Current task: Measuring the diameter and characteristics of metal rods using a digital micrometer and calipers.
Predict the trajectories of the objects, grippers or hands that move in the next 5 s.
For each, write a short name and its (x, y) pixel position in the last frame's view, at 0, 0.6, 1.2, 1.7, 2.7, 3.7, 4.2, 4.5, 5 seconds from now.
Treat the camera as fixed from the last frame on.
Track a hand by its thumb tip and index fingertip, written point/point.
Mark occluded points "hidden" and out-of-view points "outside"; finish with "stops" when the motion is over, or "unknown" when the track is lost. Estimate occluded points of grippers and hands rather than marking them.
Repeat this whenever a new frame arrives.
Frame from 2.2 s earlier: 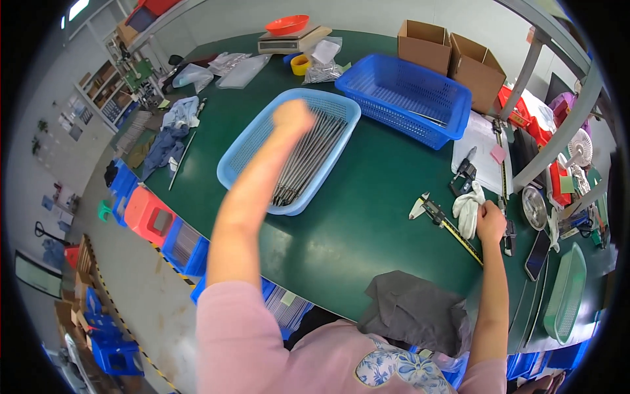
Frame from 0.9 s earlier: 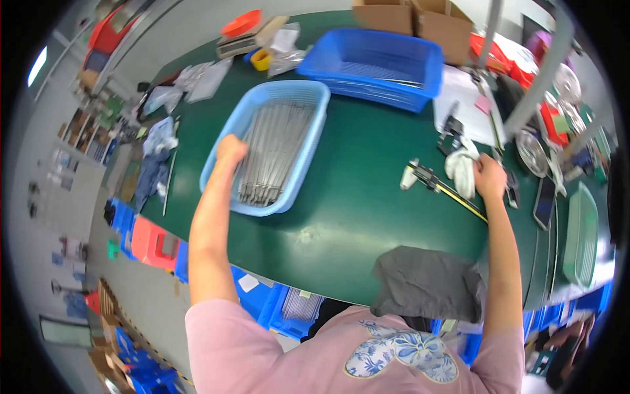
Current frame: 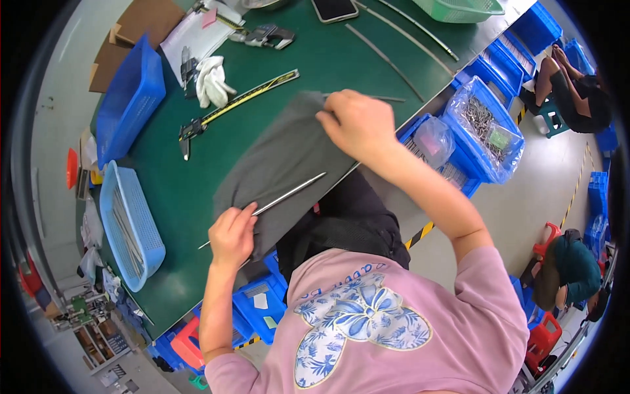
steel rod with collar: (262, 210) (271, 207) (278, 208) (288, 212) (286, 218) (285, 219) stops
gray cloth: (285, 167) (289, 162) (289, 162) (289, 162) (289, 162) (289, 162) (290, 188) (287, 192) (284, 197)
thin flat metal file: (368, 98) (360, 95) (363, 151) (364, 163) (358, 195) (386, 191) (336, 118) (318, 119) (301, 118)
left hand: (254, 219)/(253, 207) (259, 216)/(259, 203) (263, 218)/(263, 206) (303, 208)/(305, 192) (324, 197)/(321, 195) (325, 197)/(324, 191) (283, 135)/(275, 135) (282, 129)/(281, 133) (285, 125)/(279, 130)
right hand: (324, 118)/(333, 114) (368, 116)/(376, 110) (351, 180)/(356, 183) (350, 184)/(355, 188) (351, 212)/(345, 211) (376, 198)/(379, 178) (334, 138)/(334, 125) (315, 134)/(317, 124) (297, 141)/(297, 129)

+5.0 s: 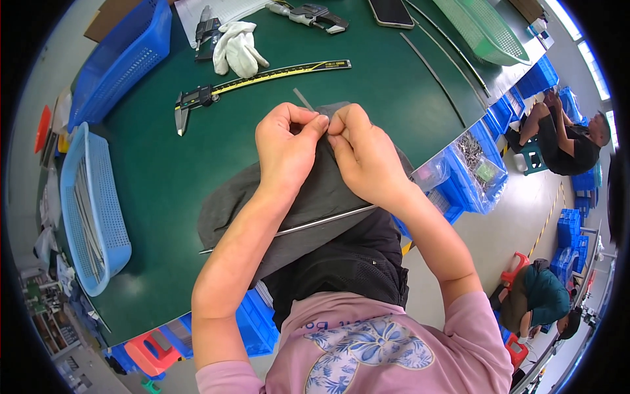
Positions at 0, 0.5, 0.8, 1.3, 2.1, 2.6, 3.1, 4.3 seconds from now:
steel rod with collar: (287, 231) (287, 231) (287, 231) (296, 227) (294, 218) stops
gray cloth: (298, 202) (301, 198) (324, 161) stops
thin flat metal file: (321, 117) (345, 154) (405, 158) (387, 152) (375, 206) (370, 198) stops
left hand: (324, 117)/(316, 122) (309, 106)/(303, 112) (304, 102)/(290, 95) (346, 216)/(346, 209) (358, 200)/(357, 195) stops
right hand: (338, 138)/(341, 125) (366, 173)/(368, 159) (409, 179)/(412, 167) (392, 174)/(393, 167) (380, 221)/(375, 227) (375, 216)/(372, 224) (371, 220)/(374, 226) (374, 220)/(376, 228)

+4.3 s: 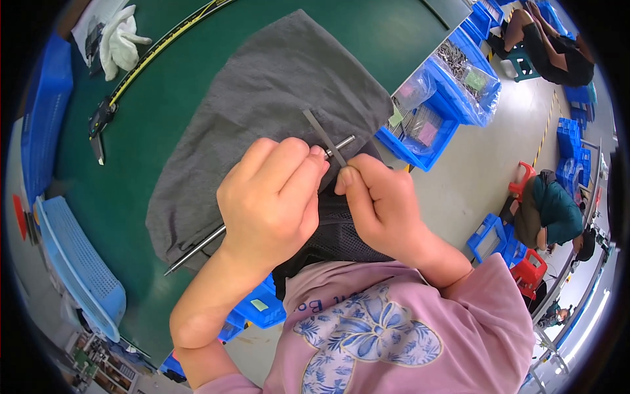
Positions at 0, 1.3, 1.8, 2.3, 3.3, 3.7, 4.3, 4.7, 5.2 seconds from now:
thin flat metal file: (336, 154) (341, 165) (365, 171) (344, 163) (340, 156) (351, 176) (362, 171) stops
left hand: (315, 166)/(316, 159) (312, 166)/(313, 160) (321, 171)/(322, 164) (326, 172)/(327, 160) (323, 168)/(326, 165) (324, 169)/(326, 162) (319, 165)/(321, 155) stops
right hand: (346, 180)/(353, 189) (345, 180)/(349, 189) (378, 190)/(369, 199) (353, 184)/(348, 188) (354, 185)/(354, 189) (360, 194)/(357, 196) (373, 195)/(370, 166) (372, 196)/(362, 170) (375, 202)/(359, 171)

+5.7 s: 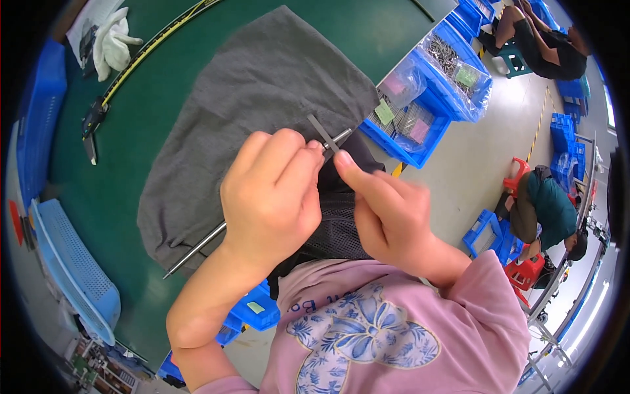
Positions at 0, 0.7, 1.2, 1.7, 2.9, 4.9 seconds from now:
thin flat metal file: (338, 153) (341, 157) (346, 165) (332, 143) (345, 166) (334, 151)

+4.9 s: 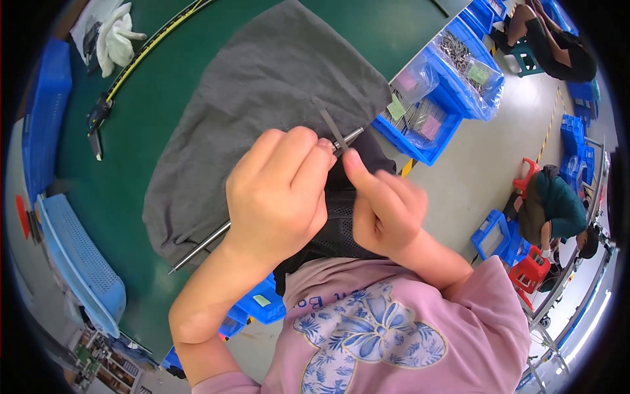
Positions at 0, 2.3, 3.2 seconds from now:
thin flat metal file: (345, 147) (352, 159) (365, 174)
right hand: (369, 189)/(351, 155) (368, 191)/(353, 161) (381, 200)/(372, 176)

